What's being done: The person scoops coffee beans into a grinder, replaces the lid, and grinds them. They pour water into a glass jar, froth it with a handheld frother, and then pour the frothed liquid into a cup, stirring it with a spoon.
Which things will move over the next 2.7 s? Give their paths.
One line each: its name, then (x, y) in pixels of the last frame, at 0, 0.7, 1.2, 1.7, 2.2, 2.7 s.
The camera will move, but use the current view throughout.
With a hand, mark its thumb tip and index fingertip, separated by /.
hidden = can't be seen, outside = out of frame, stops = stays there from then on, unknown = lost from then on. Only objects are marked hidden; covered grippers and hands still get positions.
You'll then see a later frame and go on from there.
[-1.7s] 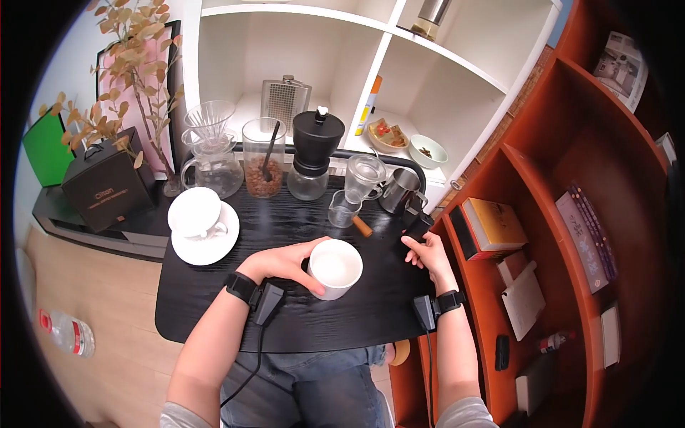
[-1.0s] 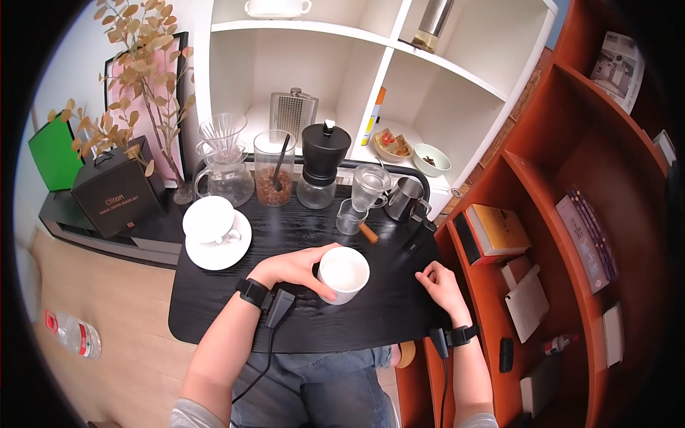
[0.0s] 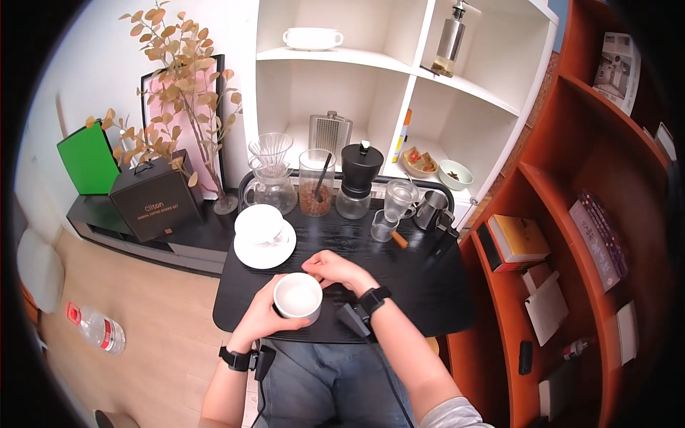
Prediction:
white cylindrical mug: (298, 299) (284, 304) (285, 303) (286, 303) (306, 285) (323, 244)
white coffee cup with handle: (259, 225) (262, 227) (318, 249) (369, 257) stops
white saucer: (265, 243) (268, 244) (319, 266) (366, 273) stops
small white spoon: (272, 240) (276, 242) (338, 259) (390, 261) stops
left hand: (310, 324)/(302, 283) (298, 326)/(283, 283) (297, 326)/(283, 285) (298, 325)/(282, 284) (322, 303)/(298, 263) (333, 266)/(317, 223)
right hand: (301, 266)/(303, 272) (287, 253)/(288, 261) (348, 269)/(347, 276) (398, 260)/(396, 274) (407, 257)/(401, 271) (405, 260)/(400, 272)

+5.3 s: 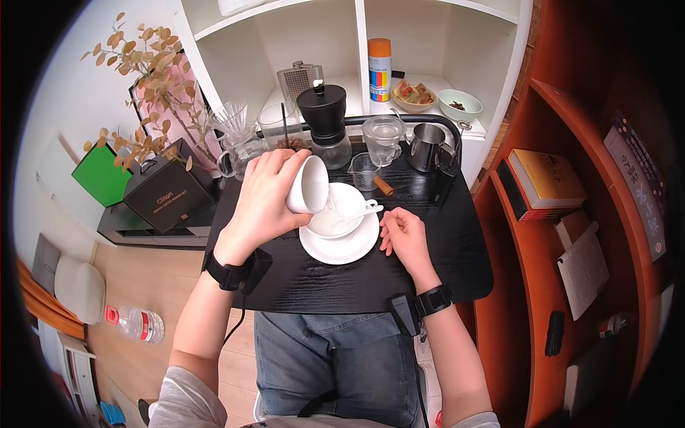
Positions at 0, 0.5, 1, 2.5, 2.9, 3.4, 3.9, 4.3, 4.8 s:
white cylindrical mug: (306, 185) (316, 186) (317, 174) (268, 178) stops
small white spoon: (364, 213) (364, 213) (364, 213) (373, 212) (376, 213) (385, 212) stops
left hand: (302, 212)/(308, 153) (301, 203)/(330, 164) (310, 187)/(340, 174) (283, 181)/(254, 164) (278, 190)/(246, 167) (297, 253)/(296, 225) (315, 252)/(310, 218) (326, 285)/(316, 250) (319, 283)/(313, 261)

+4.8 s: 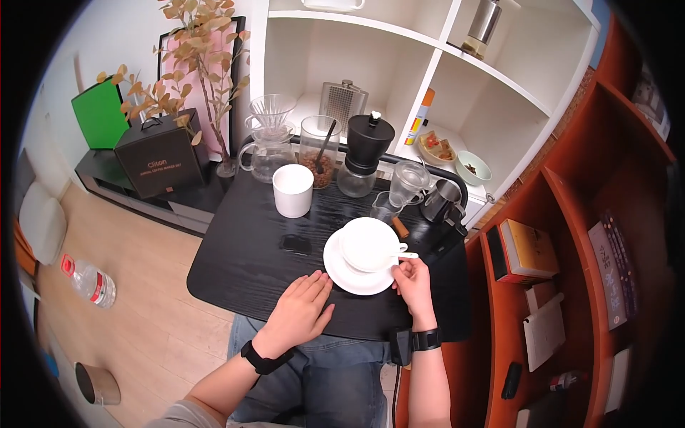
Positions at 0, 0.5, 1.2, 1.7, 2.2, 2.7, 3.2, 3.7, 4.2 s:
small white spoon: (400, 255) (392, 261) (383, 268) (383, 268) (381, 267) stops
left hand: (331, 305)/(330, 282) (311, 295)/(310, 291) (312, 293)/(309, 266) (306, 283)/(308, 274) (327, 207)/(337, 206) (336, 227)/(345, 219) (330, 223)/(337, 225) (329, 220)/(337, 224) (327, 217)/(335, 221)
right hand: (393, 267)/(393, 261) (389, 273)/(393, 267) (381, 274)/(388, 276) (393, 262)/(390, 267) (402, 257)/(390, 260) (385, 277)/(394, 255) (384, 275)/(390, 256) stops

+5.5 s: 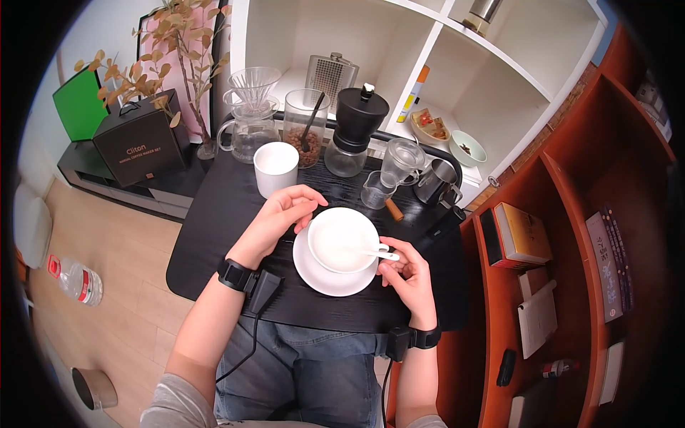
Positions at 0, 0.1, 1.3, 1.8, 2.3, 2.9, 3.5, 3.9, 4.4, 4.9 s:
white coffee cup with handle: (342, 241) (342, 241) (342, 241) (342, 241) (342, 241) (342, 241) (343, 241) (354, 244) (364, 245) (364, 245)
white saucer: (336, 258) (336, 258) (336, 258) (336, 258) (336, 258) (336, 258) (336, 258) (345, 261) (354, 262) (354, 262)
small white spoon: (380, 254) (379, 254) (383, 249) (384, 240) (386, 249) (379, 234) (386, 240) (393, 241) (402, 243) (402, 244)
left hand: (317, 203)/(325, 206) (317, 203)/(325, 206) (323, 214)/(329, 211) (322, 213)/(329, 212) (322, 212)/(329, 212) (308, 205)/(308, 210) (305, 229)/(287, 229) (315, 233)/(296, 233) (292, 221)/(298, 215) (319, 280)/(321, 241)
right hand: (377, 265)/(380, 240) (380, 266)/(385, 238) (392, 251)/(388, 243) (405, 246)/(397, 239) (399, 248)/(391, 243) (407, 244)/(400, 237) (406, 243)/(399, 237) (408, 242)/(401, 236) (418, 240)/(410, 236) (417, 242)/(410, 237)

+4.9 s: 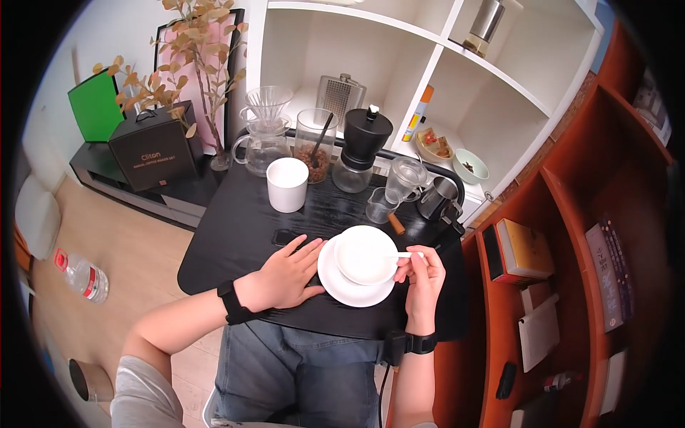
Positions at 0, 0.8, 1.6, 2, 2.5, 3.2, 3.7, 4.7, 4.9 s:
left hand: (323, 287)/(326, 251) (298, 286)/(313, 237) (247, 250)/(239, 201) (218, 199)/(201, 185) (256, 234)/(237, 202) (282, 262)/(275, 230) (249, 239)/(233, 203) (339, 230)/(334, 228) (338, 232)/(336, 225)

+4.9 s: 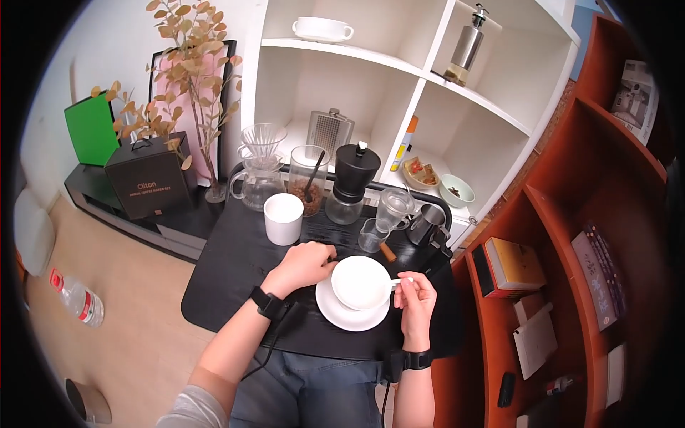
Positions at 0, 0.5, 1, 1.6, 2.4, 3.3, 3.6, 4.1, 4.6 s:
small white spoon: (394, 281) (391, 279) (389, 281) (386, 272) (387, 278) (388, 272) (387, 276) (390, 282) (383, 271)
left hand: (334, 262)/(331, 255) (330, 279)/(330, 269) (325, 279)/(326, 268) stops

